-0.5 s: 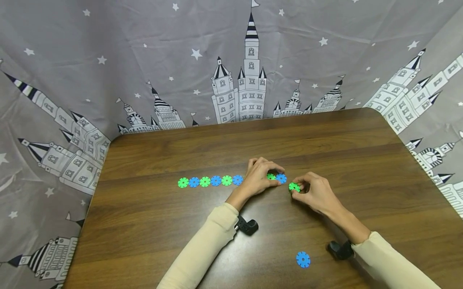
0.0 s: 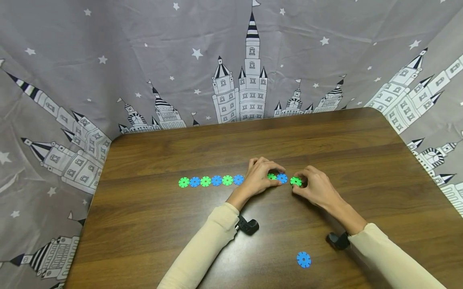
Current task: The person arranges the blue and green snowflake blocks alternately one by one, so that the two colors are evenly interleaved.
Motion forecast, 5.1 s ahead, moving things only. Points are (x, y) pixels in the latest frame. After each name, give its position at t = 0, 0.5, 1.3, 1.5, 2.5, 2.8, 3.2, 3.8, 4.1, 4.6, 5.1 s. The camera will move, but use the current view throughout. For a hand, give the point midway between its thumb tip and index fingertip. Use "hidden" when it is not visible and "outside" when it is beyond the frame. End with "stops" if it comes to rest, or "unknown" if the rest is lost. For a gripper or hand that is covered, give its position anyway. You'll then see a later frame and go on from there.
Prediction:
blue snowflake block: (304, 259) (304, 259) (304, 259) (304, 259) (303, 262) (304, 262) (305, 263) (309, 267) (309, 268) (314, 252) (320, 221)
left hand: (275, 177) (275, 177) (276, 177) (275, 177) (275, 177) (275, 177) (276, 177) (285, 176) stops
right hand: (286, 181) (282, 178) (293, 207) (297, 231) (290, 260) (291, 261) (293, 261) (296, 265) (297, 266) (304, 251) (310, 221)

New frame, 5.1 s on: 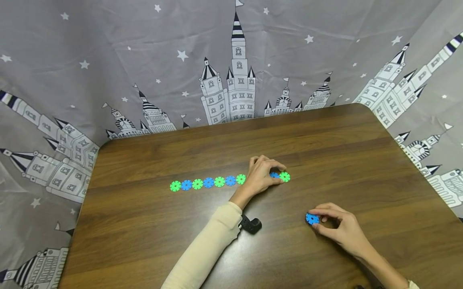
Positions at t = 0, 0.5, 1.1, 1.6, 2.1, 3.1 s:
blue snowflake block: (312, 218) (308, 195) (303, 183) (299, 178) (297, 175) (295, 175)
right hand: (302, 219) (298, 195) (293, 182) (289, 177) (287, 174) (284, 174)

